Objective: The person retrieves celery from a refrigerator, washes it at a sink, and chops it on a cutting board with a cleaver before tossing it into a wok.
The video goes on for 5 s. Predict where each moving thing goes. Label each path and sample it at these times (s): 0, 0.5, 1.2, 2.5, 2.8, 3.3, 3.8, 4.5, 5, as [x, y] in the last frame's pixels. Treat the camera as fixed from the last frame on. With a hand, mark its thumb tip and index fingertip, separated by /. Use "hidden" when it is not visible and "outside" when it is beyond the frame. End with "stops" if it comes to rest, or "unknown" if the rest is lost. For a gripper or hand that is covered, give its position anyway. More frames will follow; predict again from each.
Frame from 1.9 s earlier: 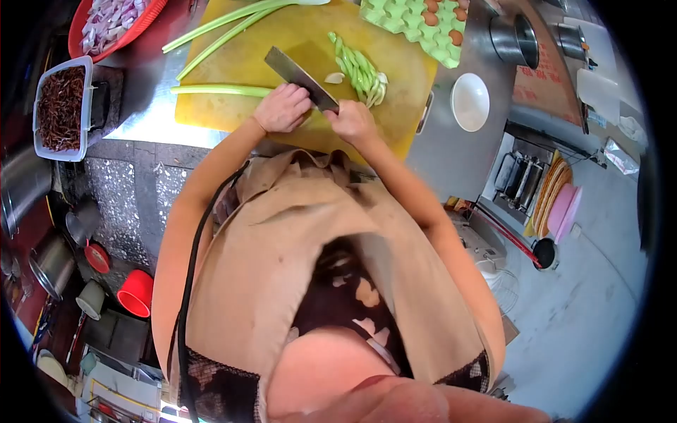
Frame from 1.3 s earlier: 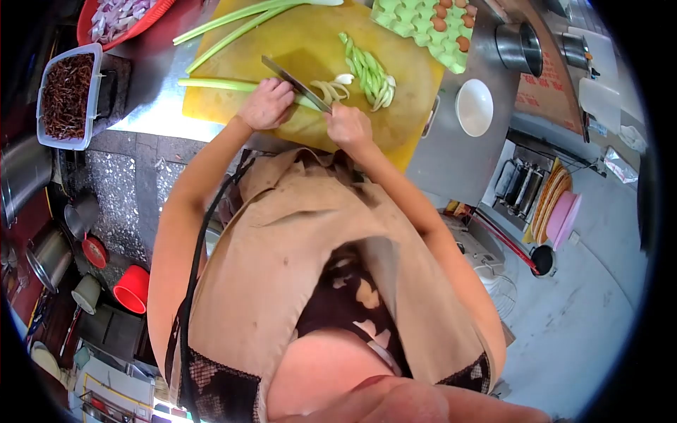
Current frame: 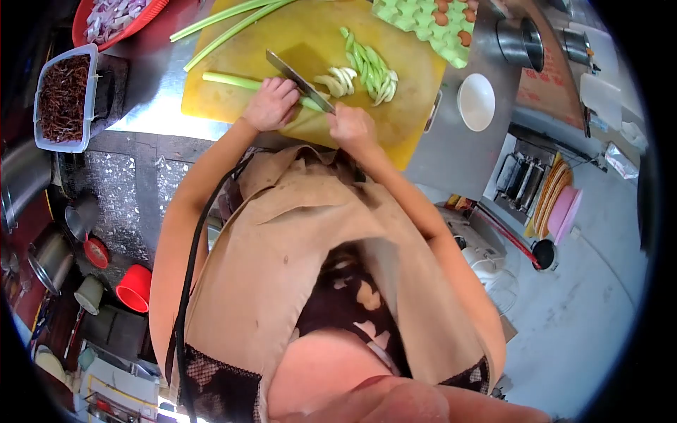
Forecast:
steel cleaver: [300, 81] [295, 76] [294, 86] [283, 85] [278, 82] [277, 75] [302, 84] [295, 83] [278, 72]
celery stalk: [260, 87] [257, 85] [262, 91] [256, 90] [254, 88] [254, 89] [295, 97] [287, 93] [280, 91]
left hand: [293, 108]/[295, 97] [289, 108]/[293, 97] [280, 107]/[282, 96] [263, 102]/[269, 95] [263, 104]/[269, 95] [251, 95]/[258, 84] [287, 101]/[296, 95] [269, 95]/[277, 86] [266, 97]/[273, 88]
right hand: [331, 118]/[341, 121] [323, 111]/[331, 113] [326, 115]/[333, 118] [310, 118]/[318, 120] [305, 115]/[315, 117] [304, 108]/[315, 108] [329, 121]/[339, 123] [324, 118]/[330, 120] [310, 112]/[318, 112]

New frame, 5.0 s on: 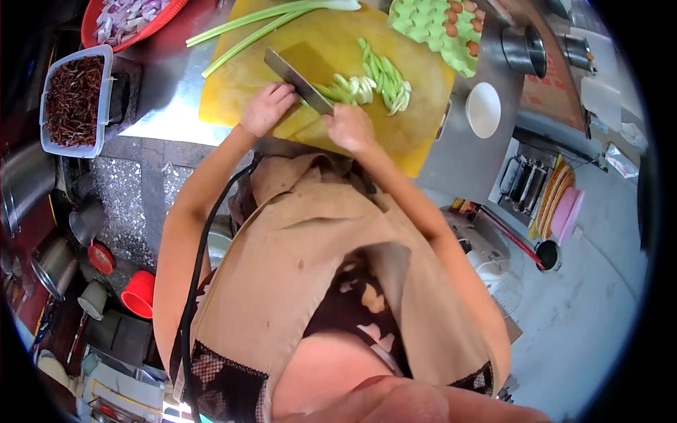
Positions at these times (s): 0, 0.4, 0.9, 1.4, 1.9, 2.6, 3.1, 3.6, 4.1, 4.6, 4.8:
steel cleaver: [299, 81] [304, 86] [304, 97] [380, 71] [346, 91] [333, 73] [338, 91] [319, 77] [308, 85] [330, 76] [331, 101]
celery stalk: [267, 13] [267, 13] [276, 10] [306, 71] [290, 95] [281, 94] [278, 93] [273, 92] [262, 93] [271, 98] [281, 99]
pile of celery slices: [386, 79] [386, 79] [386, 79] [405, 80] [388, 76] stops
left hand: [287, 106]/[295, 98] [285, 107]/[292, 98] [259, 37]/[260, 23] [287, 76]/[295, 53] [331, 115]/[337, 103] [328, 116]/[334, 104] [324, 116]/[330, 104] [313, 116]/[319, 106] [301, 113]/[304, 104] [302, 116]/[304, 106] [311, 119]/[316, 108]
right hand: [331, 122]/[338, 122] [332, 123]/[340, 125] [328, 130]/[339, 130] [383, 108]/[389, 110] [377, 122]/[381, 126] [364, 112]/[367, 116] [368, 124]/[372, 126] [346, 114]/[353, 117] [346, 126]/[351, 127] [352, 114]/[360, 115] [364, 133]/[371, 136]

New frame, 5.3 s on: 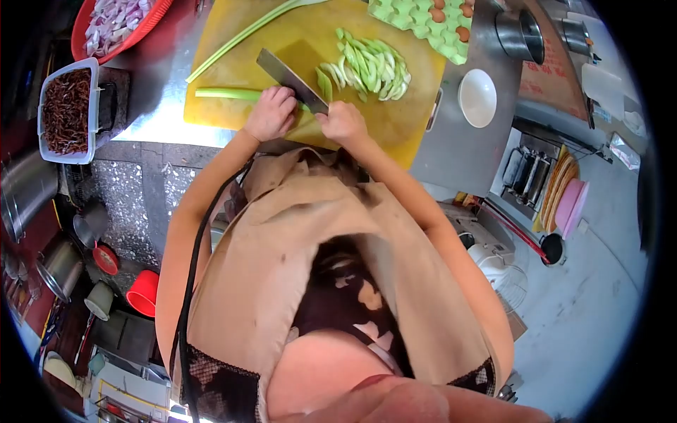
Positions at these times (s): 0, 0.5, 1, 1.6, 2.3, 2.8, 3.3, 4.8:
steel cleaver: [294, 81] [278, 89] [278, 87] [279, 94] [269, 92] [269, 92] [251, 83] [238, 92]
celery stalk: [254, 95] [244, 95] [238, 95] [245, 101] [251, 102] [250, 102] [245, 101] [239, 103]
left hand: [290, 114]/[294, 103] [269, 112]/[272, 106] [265, 114]/[270, 108] [264, 117]/[271, 108] [253, 112]/[258, 105] [257, 116]/[263, 108] [242, 111]/[245, 103] [226, 110]/[232, 100]
right hand: [322, 117]/[330, 119] [319, 117]/[325, 118] [310, 116]/[320, 117] [320, 125]/[324, 126] [306, 120]/[314, 120] [306, 118]/[312, 121] [283, 113]/[292, 111] [272, 120]/[283, 119]

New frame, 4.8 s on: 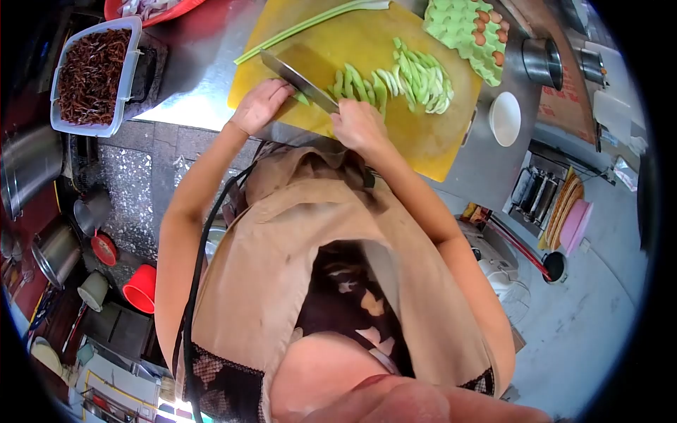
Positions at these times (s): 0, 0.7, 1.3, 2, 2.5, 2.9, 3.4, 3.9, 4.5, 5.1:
steel cleaver: [300, 82] [300, 81] [428, 118] [383, 90] [386, 95] [357, 109] [357, 107] [358, 90] [404, 98] [384, 92]
celery stalk: [305, 24] [305, 24] [305, 24] [305, 24] [305, 24] [305, 24] [305, 24] [305, 24] [316, 79] [309, 77]
left hand: [281, 100]/[290, 90] [291, 100]/[297, 91] [383, 88]/[386, 81] [455, 327]/[488, 315] [335, 101]/[358, 95] [326, 106]/[337, 99] [324, 105]/[336, 98] [308, 72]/[315, 60] [305, 84]/[324, 74] [349, 105]/[363, 96]
right hand: [335, 117]/[344, 118] [333, 122]/[340, 123] [423, 158]/[425, 160] [385, 130]/[389, 130] [392, 136]/[397, 139] [384, 146]/[389, 149] [385, 142]/[392, 144] [376, 132]/[381, 135] [405, 137]/[408, 140] [394, 131]/[399, 138]

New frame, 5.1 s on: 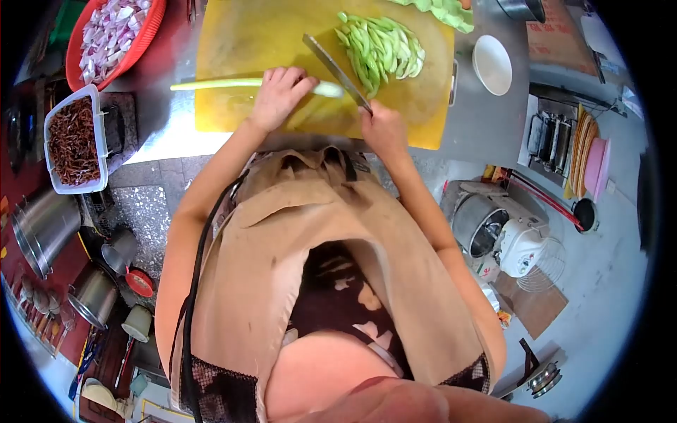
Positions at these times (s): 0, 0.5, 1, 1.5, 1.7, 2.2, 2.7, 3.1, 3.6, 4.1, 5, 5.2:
steel cleaver: [337, 72] [328, 80] [325, 85] [321, 79] [307, 73] [302, 73] [291, 75] [292, 77] [282, 71] [275, 76] [270, 76] [261, 71]
celery stalk: [258, 82] [253, 93] [251, 86] [250, 85] [248, 85] [246, 84] [240, 84] [238, 84] [234, 83] [230, 83] [226, 80] [224, 80]
left hand: [304, 97]/[315, 84] [303, 112]/[316, 100] [306, 104]/[310, 94] [305, 105]/[309, 95] [304, 106]/[309, 95] [301, 106]/[304, 97] [284, 100]/[284, 92] [284, 100]/[283, 93] [282, 99]/[283, 92] [264, 99]/[264, 93] [263, 100]/[263, 93] [258, 100]/[259, 93]
right hand: [360, 110]/[368, 115] [359, 113]/[367, 116] [362, 114]/[369, 118] [355, 107]/[364, 111] [347, 103]/[357, 106] [340, 106]/[352, 109] [331, 101]/[340, 105] [334, 104]/[343, 109] [325, 101]/[332, 101] [317, 104]/[325, 106] [308, 106]/[316, 108] [297, 104]/[307, 105]

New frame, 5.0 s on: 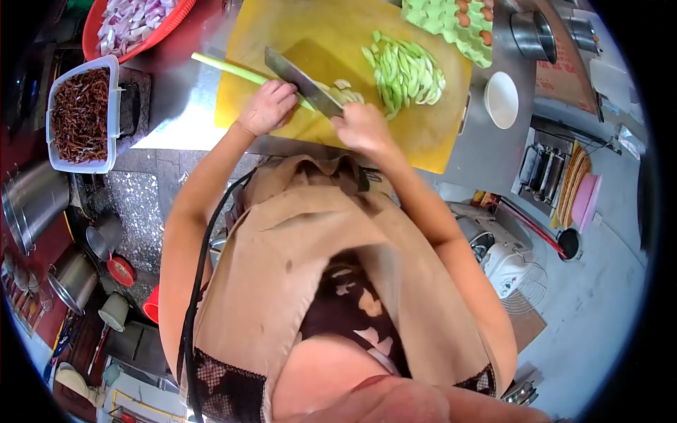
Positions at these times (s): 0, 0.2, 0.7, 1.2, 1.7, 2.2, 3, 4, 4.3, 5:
steel cleaver: [304, 84] [295, 76] [347, 100] [330, 91] [319, 84] [316, 89] [299, 74] [312, 85] [295, 77] [282, 75]
celery stalk: [256, 78] [254, 79] [292, 91] [291, 91] [284, 90] [280, 88] [273, 87] [289, 92] [287, 91] [281, 91]
left hand: [292, 105]/[293, 99] [287, 104]/[290, 98] [320, 115]/[331, 108] [319, 117]/[326, 110] [298, 108]/[304, 100] [295, 109]/[301, 101] [278, 101]/[284, 94] [297, 110]/[301, 103] [280, 103]/[285, 96] [275, 101]/[281, 93]
right hand: [337, 119]/[343, 122] [326, 115]/[334, 117] [377, 135]/[383, 138] [363, 127]/[367, 127] [350, 120]/[355, 122] [344, 123]/[354, 125] [333, 110]/[338, 111] [341, 120]/[349, 122] [331, 114]/[336, 117] [321, 115]/[325, 114]

